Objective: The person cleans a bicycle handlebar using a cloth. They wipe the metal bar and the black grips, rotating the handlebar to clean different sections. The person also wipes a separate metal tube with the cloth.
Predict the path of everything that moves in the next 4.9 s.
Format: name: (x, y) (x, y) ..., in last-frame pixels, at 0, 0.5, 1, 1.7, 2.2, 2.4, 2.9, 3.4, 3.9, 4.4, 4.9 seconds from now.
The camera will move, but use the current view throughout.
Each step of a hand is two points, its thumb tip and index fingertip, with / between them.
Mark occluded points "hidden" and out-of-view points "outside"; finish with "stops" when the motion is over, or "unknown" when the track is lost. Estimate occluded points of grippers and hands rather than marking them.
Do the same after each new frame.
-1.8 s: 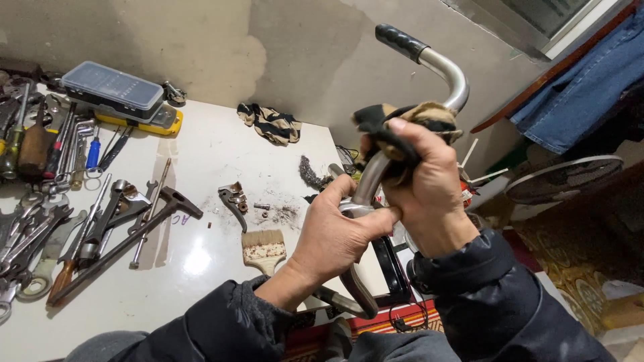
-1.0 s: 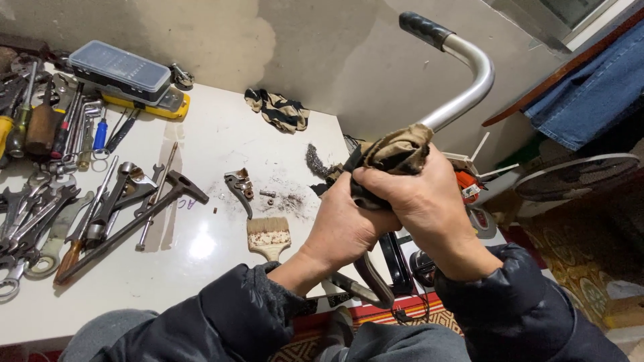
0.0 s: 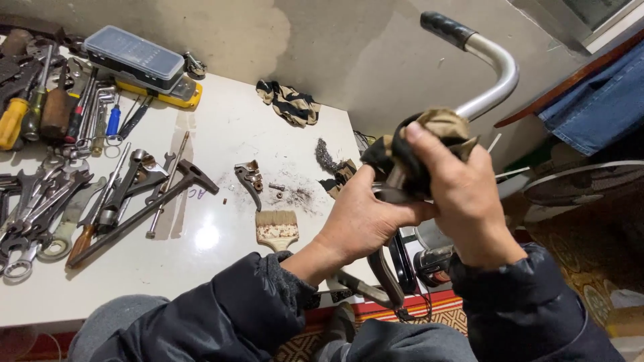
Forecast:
silver bicycle handlebar with stem and black grips: (387, 191) (405, 192) (382, 189) (362, 170) (350, 172) (350, 169) (360, 172) (348, 173) (356, 172) (337, 170) (312, 172)
black and tan patterned cloth: (421, 149) (485, 110) (421, 88) (371, 205) (448, 163) (442, 163) (394, 184) (448, 164) (385, 191) (456, 166) (413, 186)
left hand: (425, 214)/(408, 178) (446, 204)/(424, 189) (403, 178)/(399, 189) (366, 141)/(358, 109) (357, 137)/(365, 114) (353, 135)/(352, 108) (361, 141)/(352, 105) (351, 137)/(354, 106) (362, 142)/(350, 100) (340, 135)/(343, 94) (325, 138)/(335, 97)
right hand: (415, 133)/(405, 132) (506, 79)/(484, 81) (399, 68)/(397, 57) (394, 193)/(365, 183) (474, 143)/(471, 139) (465, 148)/(450, 136) (404, 161)/(400, 158) (477, 152)/(464, 143) (387, 167)/(382, 172) (479, 152)/(471, 145) (412, 168)/(405, 170)

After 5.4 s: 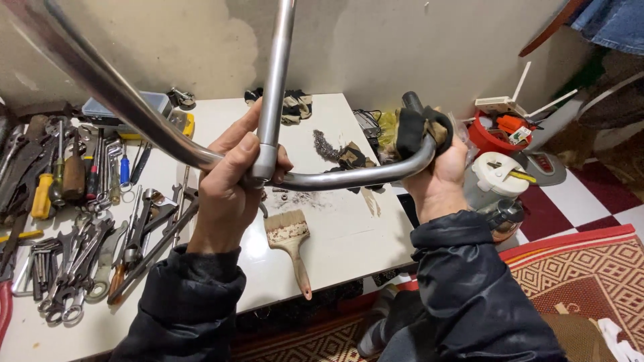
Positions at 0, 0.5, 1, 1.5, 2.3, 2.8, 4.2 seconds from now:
silver bicycle handlebar with stem and black grips: (259, 177) (244, 174) (241, 169) (245, 170) (221, 176) (222, 175) (217, 188)
black and tan patterned cloth: (423, 133) (415, 149) (416, 157) (394, 150) (390, 155) (391, 134) (385, 146)
left hand: (252, 142)/(265, 98) (236, 133)/(251, 94) (231, 131)/(247, 95) (234, 137)/(257, 122) (214, 142)/(238, 137) (215, 140)/(237, 130) (209, 158)/(230, 109)
right hand: (438, 116)/(424, 112) (459, 101)/(418, 121) (428, 129)/(421, 131) (422, 132)/(405, 133) (406, 138)/(399, 136) (415, 122)/(397, 114) (414, 128)/(406, 125)

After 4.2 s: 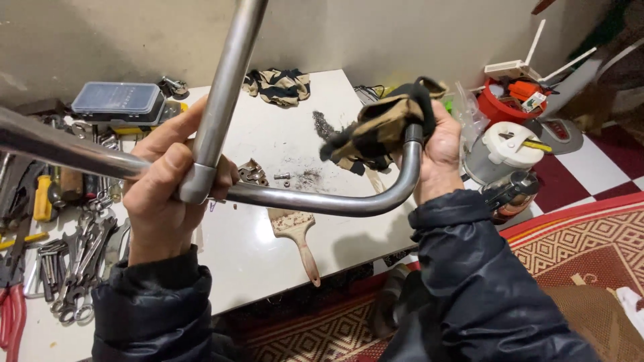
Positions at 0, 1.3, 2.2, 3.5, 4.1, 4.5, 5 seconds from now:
silver bicycle handlebar with stem and black grips: (197, 187) (218, 183) (213, 182) (238, 170) (255, 168) (252, 164) (304, 164)
black and tan patterned cloth: (387, 123) (389, 135) (394, 147) (405, 141) (347, 152) (348, 145) (397, 109)
left hand: (183, 155)/(205, 95) (212, 145)/(232, 101) (194, 146)/(205, 113) (220, 125)/(248, 99) (230, 128)/(255, 95) (211, 125)/(252, 100) (206, 130)/(278, 109)
right hand: (419, 100)/(410, 97) (423, 110)/(412, 112) (438, 122)/(421, 108) (427, 131)/(409, 116) (347, 155)/(348, 131) (345, 146)/(351, 116) (402, 114)/(398, 101)

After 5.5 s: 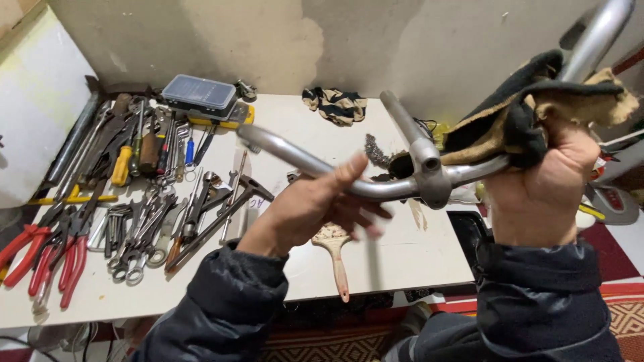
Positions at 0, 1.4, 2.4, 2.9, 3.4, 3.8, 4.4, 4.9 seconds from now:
silver bicycle handlebar with stem and black grips: (433, 181) (445, 196) (432, 164) (445, 160) (452, 150) (473, 114) (370, 90) (309, 116)
black and tan patterned cloth: (528, 116) (551, 77) (467, 145) (485, 135) (485, 173) (429, 131) (423, 149) (408, 141)
left hand: (357, 159)/(383, 198) (392, 241)/(348, 235) (415, 218)/(372, 219) (412, 221)/(373, 218) (408, 225)/(376, 221) (435, 230)/(399, 238) (384, 210)/(350, 220) (329, 112)/(337, 125)
right hand: (545, 110)/(536, 111) (529, 98)/(536, 85) (456, 161)/(471, 135) (456, 145)/(463, 128) (463, 180)/(484, 151) (405, 161)/(435, 110) (406, 135)/(418, 126) (404, 127)/(417, 100)

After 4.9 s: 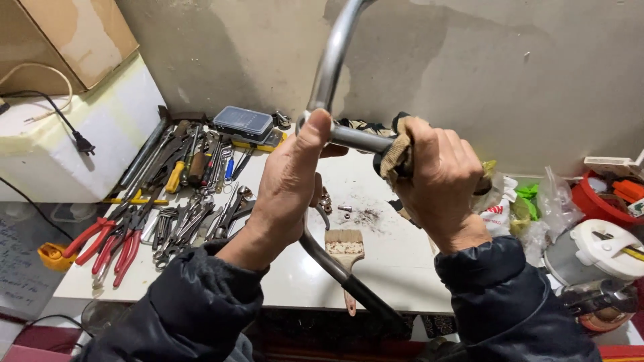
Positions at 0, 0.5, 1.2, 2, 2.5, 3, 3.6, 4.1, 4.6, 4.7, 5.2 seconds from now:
silver bicycle handlebar with stem and black grips: (314, 129) (314, 134) (291, 134) (253, 117) (266, 125) (296, 135) (281, 138) (292, 131) (322, 118) (342, 121) (452, 116)
black and tan patterned cloth: (401, 153) (360, 166) (406, 186) (473, 169) (423, 176) (370, 165) (371, 163) (406, 130) (542, 91) (474, 104) (489, 132)
left hand: (315, 120)/(338, 138) (308, 125)/(325, 154) (277, 117)/(290, 157) (235, 106)/(253, 133) (246, 112)/(269, 140) (277, 129)/(303, 148) (256, 123)/(285, 155) (259, 131)/(303, 143) (293, 128)/(326, 123) (312, 136)/(330, 110) (420, 189)/(395, 102)
right hand: (398, 141)/(406, 119) (350, 163)/(364, 144) (403, 176)/(407, 158) (496, 155)/(476, 140) (417, 177)/(411, 139) (323, 157)/(338, 123) (361, 164)/(360, 155) (380, 128)/(409, 94) (595, 87)/(553, 54) (500, 106)/(478, 75) (456, 128)/(468, 106)

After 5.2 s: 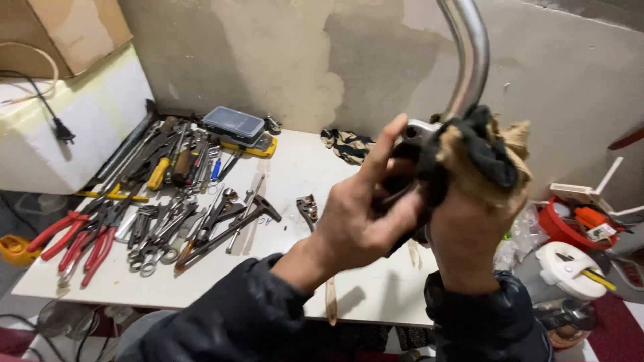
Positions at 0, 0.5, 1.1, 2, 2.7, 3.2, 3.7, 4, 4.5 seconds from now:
silver bicycle handlebar with stem and black grips: (443, 139) (485, 144) (507, 162) (452, 228) (451, 229) (424, 227) (417, 224) (413, 221) (382, 227)
black and tan patterned cloth: (473, 156) (501, 163) (510, 196) (448, 194) (449, 199) (434, 203) (429, 201) (444, 204) (493, 141)
left hand: (409, 203)/(393, 121) (418, 238)/(387, 229) (411, 229)/(388, 219) (380, 224)/(374, 229) (393, 269)/(390, 264) (419, 208)/(405, 205) (402, 215)/(395, 190) (394, 209)/(394, 184) (378, 182)/(383, 186)
right hand: (444, 150)/(456, 130) (493, 153)/(512, 138) (546, 174)/(542, 173) (450, 203)/(461, 187) (425, 195)/(454, 180) (405, 198)/(427, 185) (397, 209)/(429, 177) (421, 193)/(433, 187) (486, 132)/(492, 122)

